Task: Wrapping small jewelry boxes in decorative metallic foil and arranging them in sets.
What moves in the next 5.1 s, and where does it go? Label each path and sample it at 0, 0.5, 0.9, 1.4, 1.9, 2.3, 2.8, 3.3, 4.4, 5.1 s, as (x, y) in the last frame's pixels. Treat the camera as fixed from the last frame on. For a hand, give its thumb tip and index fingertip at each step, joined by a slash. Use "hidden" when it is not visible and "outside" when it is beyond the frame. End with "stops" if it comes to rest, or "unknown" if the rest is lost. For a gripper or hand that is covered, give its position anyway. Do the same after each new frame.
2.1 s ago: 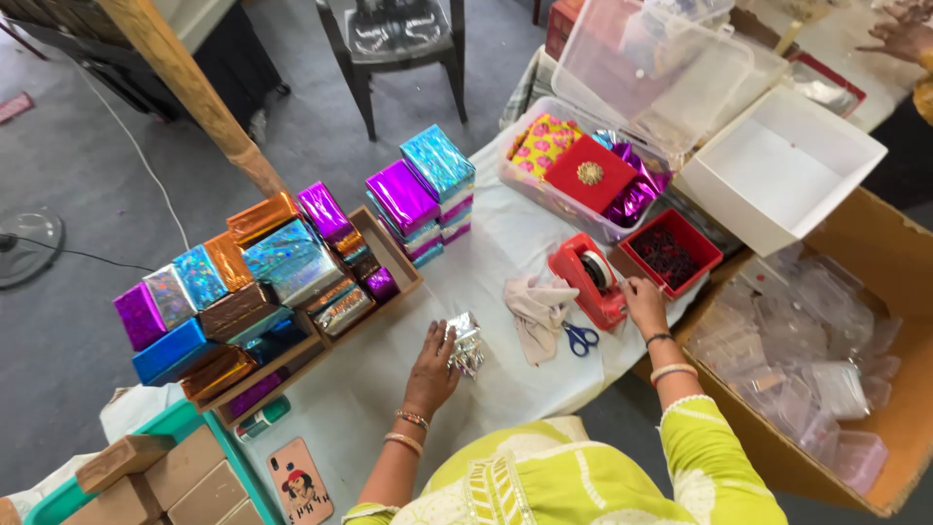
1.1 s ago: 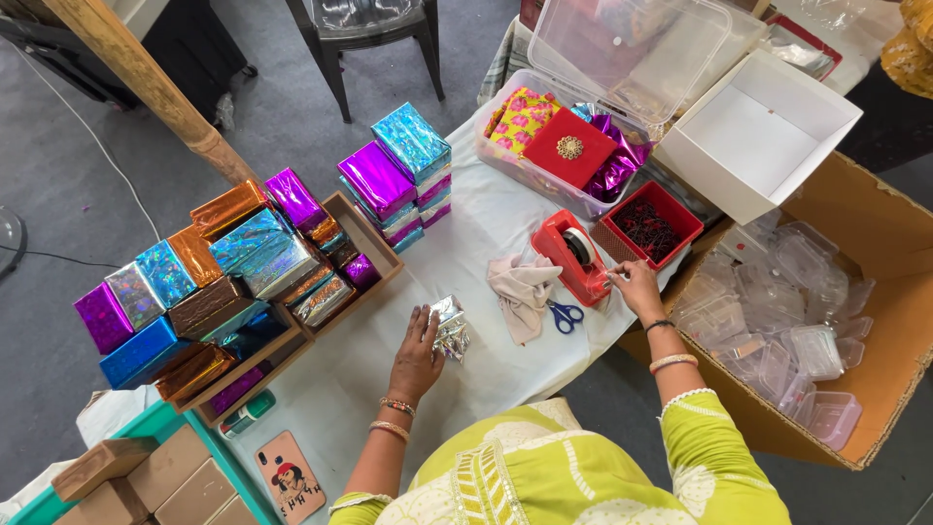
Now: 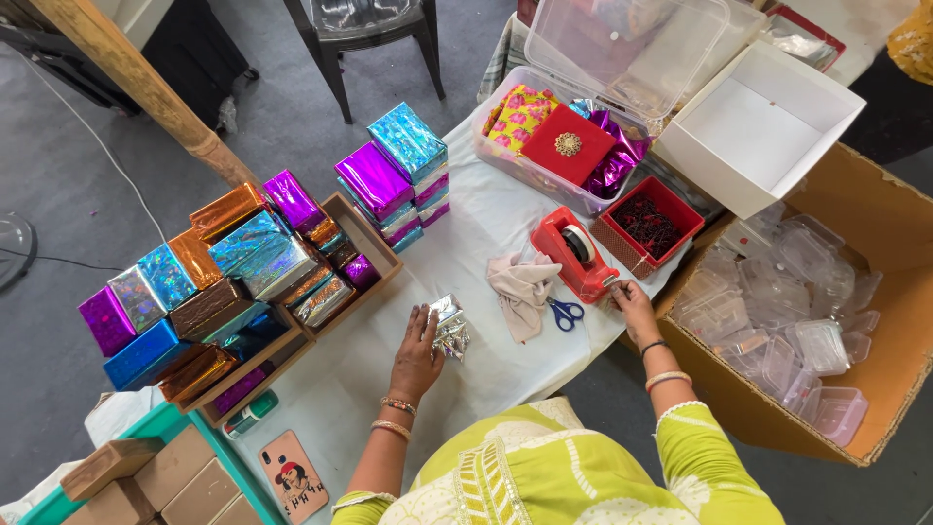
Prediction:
small box in silver foil: (449, 327) (449, 327) (453, 325) (449, 328) (448, 328) (449, 332) (450, 328) (452, 327) (448, 316) (429, 323)
strip of clear tape: (614, 287) (561, 294) (514, 301) (449, 310) hidden hidden hidden hidden hidden hidden
left hand: (436, 349)/(435, 309) (442, 350)/(437, 311) (443, 350)/(438, 315) (442, 351)/(437, 315) (442, 352)/(435, 315) (440, 350)/(435, 314) (441, 349)/(437, 315) (443, 350)/(438, 314) (423, 332)/(412, 320) (436, 338)/(412, 313)
right hand: (612, 286)/(610, 287) (606, 300)/(613, 300) (527, 342)/(532, 338) (447, 309)/(452, 306) (444, 310)/(452, 292) (444, 314)/(443, 306) (453, 318)/(445, 308) (460, 321)/(447, 309) (472, 323)/(469, 308) (436, 331)/(427, 291)

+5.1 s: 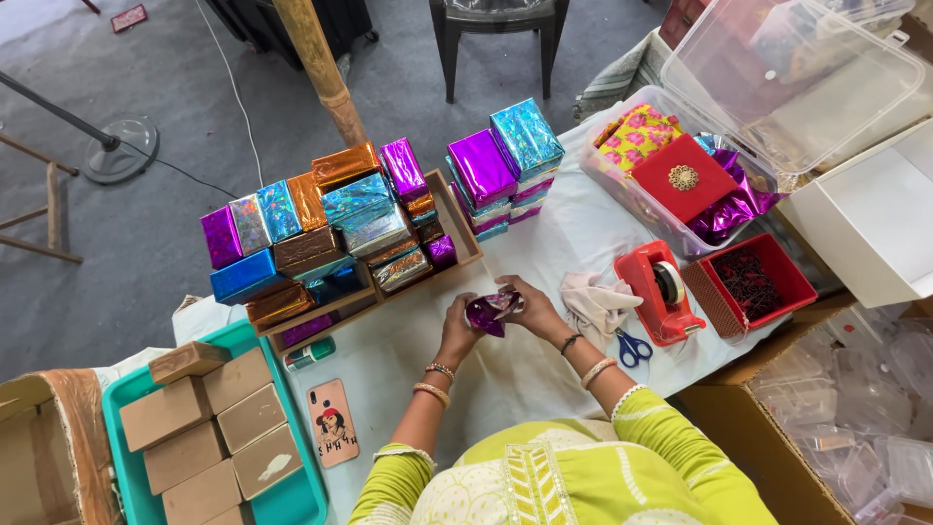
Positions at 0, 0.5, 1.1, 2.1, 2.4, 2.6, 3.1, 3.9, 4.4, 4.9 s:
right hand: (497, 320)/(499, 279) (505, 303)/(509, 288) (481, 312)/(481, 305) (490, 306)/(491, 296) (491, 300)/(491, 292) (493, 299)/(489, 289) (489, 306)/(502, 291) (492, 298)/(487, 296) (481, 300)/(474, 295) (485, 297)/(480, 288)

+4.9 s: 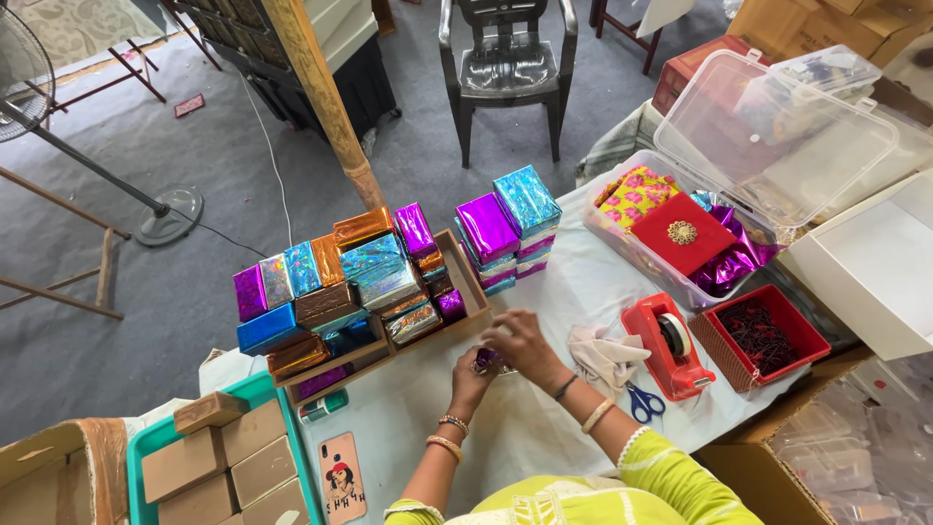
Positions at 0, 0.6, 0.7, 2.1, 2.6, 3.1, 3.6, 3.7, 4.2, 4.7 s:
small box in silver foil: (488, 362) (506, 360) (507, 357) (500, 354) stops
left hand: (502, 366)/(491, 352) (497, 355)/(492, 351) (497, 355)/(492, 351) (496, 352)/(490, 352) (481, 351)/(484, 341) (485, 360)/(476, 355) (483, 359)/(478, 357) (483, 358)/(479, 355) (484, 360)/(480, 357) (487, 366)/(480, 362)
right hand: (489, 351)/(484, 342) (514, 373)/(532, 331) (510, 368)/(523, 328) (499, 382)/(495, 369) (501, 366)/(494, 353) stops

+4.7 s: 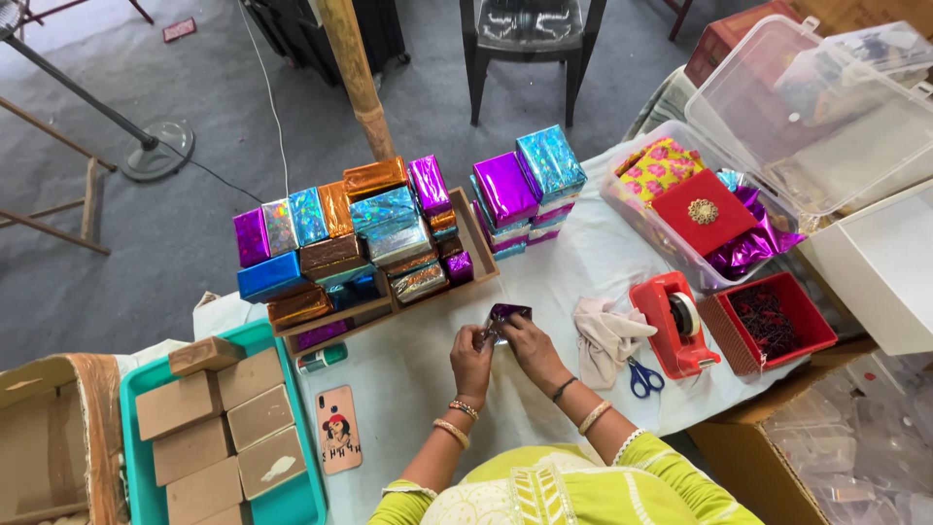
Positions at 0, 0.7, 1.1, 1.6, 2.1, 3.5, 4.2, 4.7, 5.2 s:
left hand: (490, 336)/(483, 332) (496, 345)/(496, 339) (497, 348)/(502, 339) (495, 351)/(502, 336) (498, 352)/(503, 339) (489, 354)/(499, 345) (492, 323)/(500, 318) (496, 318)/(494, 312) (492, 333)/(483, 323)
right hand: (510, 337)/(499, 327) (511, 339)/(503, 332) (509, 340)/(504, 327) (530, 329)/(528, 317) (509, 312)/(502, 300) (509, 336)/(504, 321) (512, 342)/(503, 321) stops

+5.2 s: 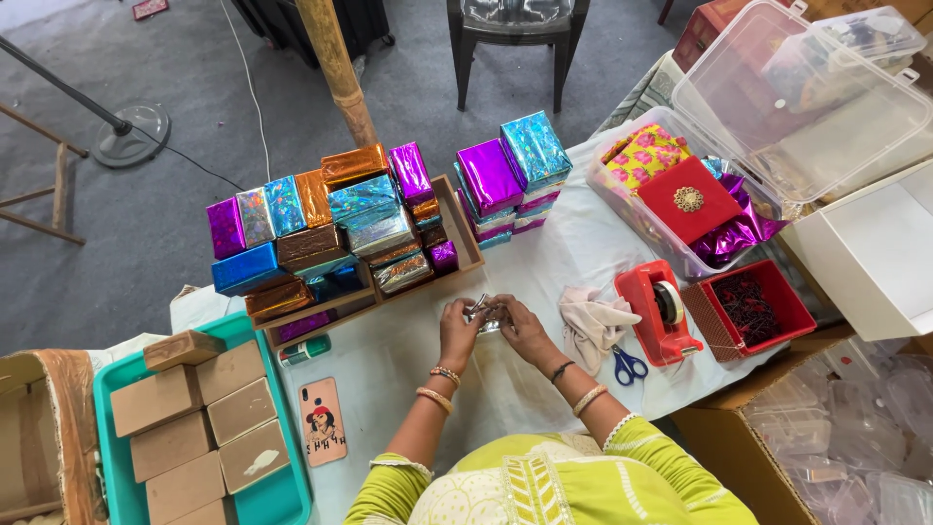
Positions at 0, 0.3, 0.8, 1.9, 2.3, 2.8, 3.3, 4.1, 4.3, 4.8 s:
right hand: (503, 324)/(494, 300) (500, 324)/(491, 295) (499, 306)/(497, 283) (491, 311)/(486, 302) (498, 312)/(492, 308) (487, 316)/(491, 300) (492, 304)/(490, 298) (491, 311)/(487, 304) (491, 312)/(488, 292) (498, 320)/(497, 315)

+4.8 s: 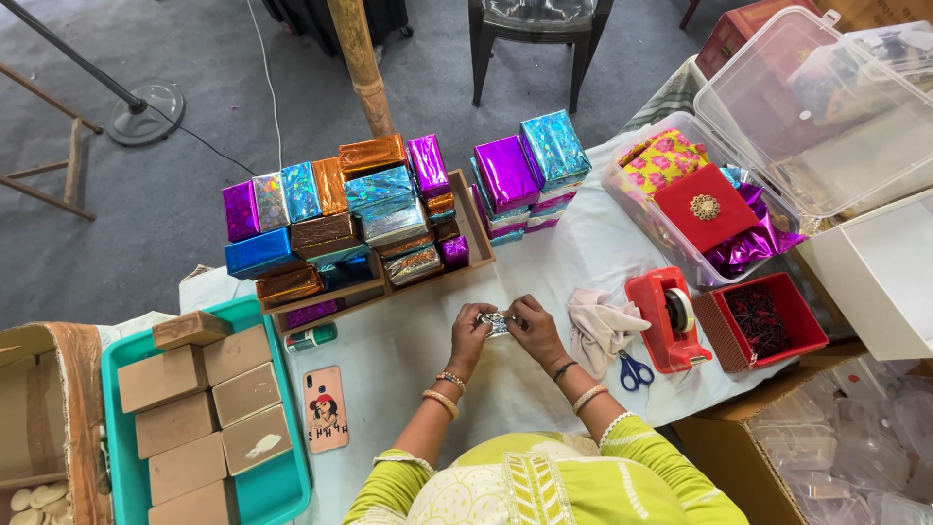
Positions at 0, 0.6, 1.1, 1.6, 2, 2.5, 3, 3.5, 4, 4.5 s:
strip of clear tape: hidden hidden hidden hidden hidden hidden (695, 331) (691, 332) (698, 338) (701, 361)
right hand: (509, 319)/(509, 314) (509, 334)/(503, 317) (526, 328)/(521, 315) (521, 329)/(510, 305) (522, 329)/(512, 307) (590, 329)/(596, 307) (695, 339)/(693, 336) (691, 342)/(694, 345) (703, 345)/(706, 345) (701, 363)/(710, 362)

